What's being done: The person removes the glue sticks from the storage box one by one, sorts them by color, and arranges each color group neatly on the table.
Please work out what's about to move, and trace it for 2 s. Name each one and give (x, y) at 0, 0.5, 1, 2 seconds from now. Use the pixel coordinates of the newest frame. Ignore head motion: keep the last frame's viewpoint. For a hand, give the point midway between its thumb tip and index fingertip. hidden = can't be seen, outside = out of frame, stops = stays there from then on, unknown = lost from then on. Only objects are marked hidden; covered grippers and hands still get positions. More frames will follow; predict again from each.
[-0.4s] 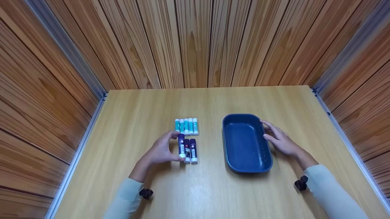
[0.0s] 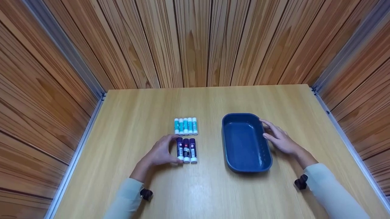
left hand: (185, 148) (185, 150) (185, 149) (168, 140)

